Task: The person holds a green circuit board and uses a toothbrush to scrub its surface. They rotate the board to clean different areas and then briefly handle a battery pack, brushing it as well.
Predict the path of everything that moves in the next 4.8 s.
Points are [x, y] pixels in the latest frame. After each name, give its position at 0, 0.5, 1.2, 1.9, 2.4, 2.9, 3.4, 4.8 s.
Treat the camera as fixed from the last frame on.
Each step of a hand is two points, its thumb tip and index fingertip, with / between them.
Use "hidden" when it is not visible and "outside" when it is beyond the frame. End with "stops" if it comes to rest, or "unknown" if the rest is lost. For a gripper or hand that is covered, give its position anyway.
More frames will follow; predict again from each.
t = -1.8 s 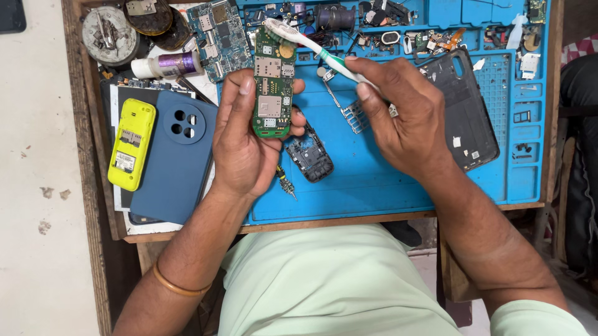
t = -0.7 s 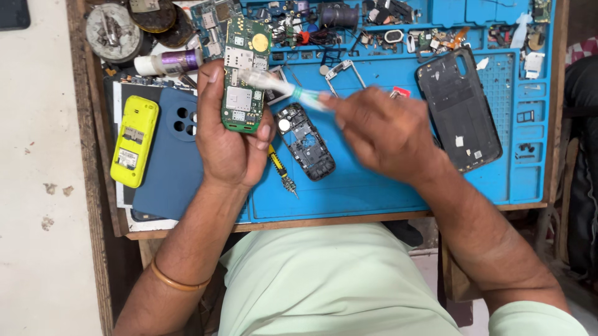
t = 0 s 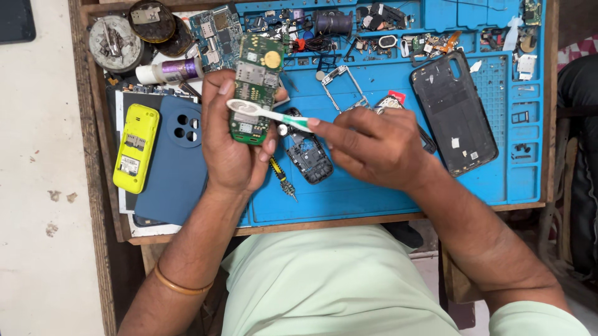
green phone circuit board with attached screen: [256, 90] [263, 86] [266, 88] [274, 81] [327, 118] [337, 125] [337, 126] [351, 141]
green and white toothbrush: [295, 121] [304, 102] [324, 108] [372, 30] [349, 51] [341, 66] [341, 68] [352, 65]
left hand: [223, 83]/[239, 83] [232, 78]/[245, 81] [233, 78]/[244, 84] [256, 86]/[260, 87] [339, 136]/[325, 119] [328, 133]/[323, 112] [329, 141]/[314, 80] [340, 165]/[333, 93]
right hand: [338, 126]/[321, 112] [344, 116]/[328, 97] [353, 128]/[337, 113] [386, 77]/[386, 56] [364, 103]/[360, 77] [363, 112]/[360, 89] [359, 126]/[351, 80] [385, 95]/[372, 100]

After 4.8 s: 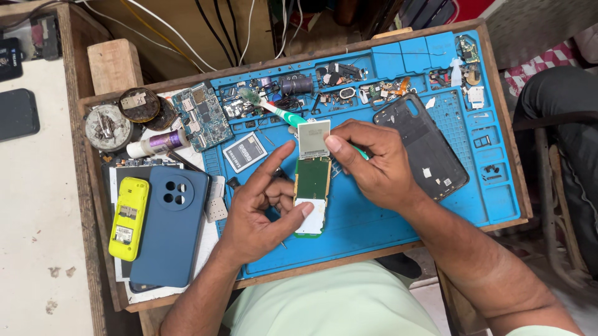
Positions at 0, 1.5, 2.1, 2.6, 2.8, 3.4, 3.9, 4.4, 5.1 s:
green phone circuit board with attached screen: [312, 187] [311, 196] [296, 202] [290, 211] [289, 210] [292, 209] [294, 208] [295, 207] [295, 202]
green and white toothbrush: [299, 122] [291, 144] [286, 158] [281, 166] [281, 166] [278, 162] [278, 161] [277, 158] [280, 152]
left hand: [307, 209]/[289, 147] [292, 189]/[291, 166] [281, 180]/[285, 174] [280, 180]/[281, 178] [279, 182]/[279, 181] [279, 180]/[278, 180] [279, 181]/[277, 179] [275, 178]/[278, 177] [274, 177]/[277, 174]
right hand: [331, 144]/[324, 148] [324, 153]/[322, 163] [318, 175]/[316, 174] [314, 181]/[318, 182] [313, 181]/[317, 182] [312, 176]/[314, 176] [313, 175]/[315, 175] [314, 172]/[316, 172] [313, 170]/[310, 166]

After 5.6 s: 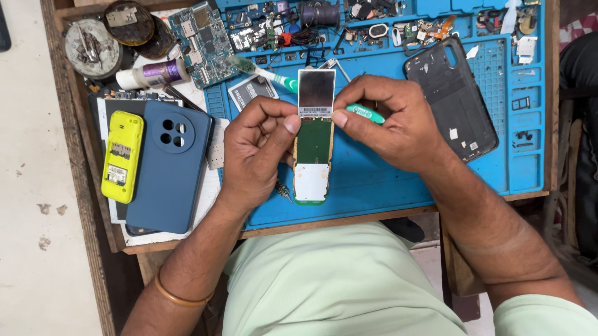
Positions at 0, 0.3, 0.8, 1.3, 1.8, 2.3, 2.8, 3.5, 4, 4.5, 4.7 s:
green and white toothbrush: [305, 90] [306, 89] [303, 93] [301, 106] [301, 106] [300, 102] [301, 99] [297, 101] stops
left hand: [290, 122]/[297, 117] [292, 123]/[297, 116] [291, 122]/[296, 119] [284, 112]/[291, 105] [290, 119]/[298, 105] [293, 120]/[298, 124] [295, 123]/[303, 122] [307, 130]/[305, 134] [302, 128]/[304, 136] [303, 129]/[302, 133] [311, 136]/[307, 138]
right hand: [340, 121]/[335, 114] [339, 124]/[337, 117] [338, 123]/[335, 116] [334, 124]/[326, 124] [334, 123]/[330, 124] [334, 124]/[330, 124] [336, 124]/[330, 116] [331, 127]/[327, 122] [333, 128]/[328, 122] [336, 128]/[325, 117] [332, 132]/[328, 121]

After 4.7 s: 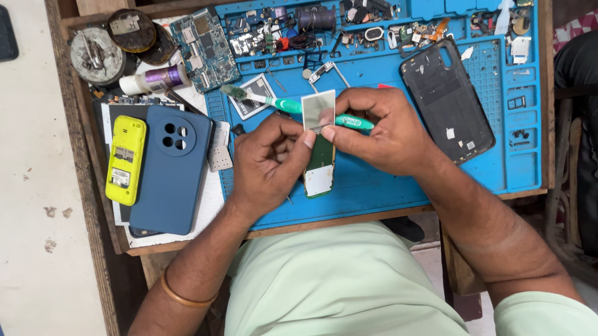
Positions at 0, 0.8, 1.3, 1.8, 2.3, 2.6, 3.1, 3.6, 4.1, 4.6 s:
left hand: [309, 138]/[305, 140] [305, 135]/[305, 141] [296, 130]/[300, 136] [304, 135]/[303, 139] [307, 137]/[307, 142] [300, 129]/[306, 133] [301, 129]/[312, 129] [308, 136]/[309, 138] [306, 134]/[308, 137] [312, 139]/[311, 139]

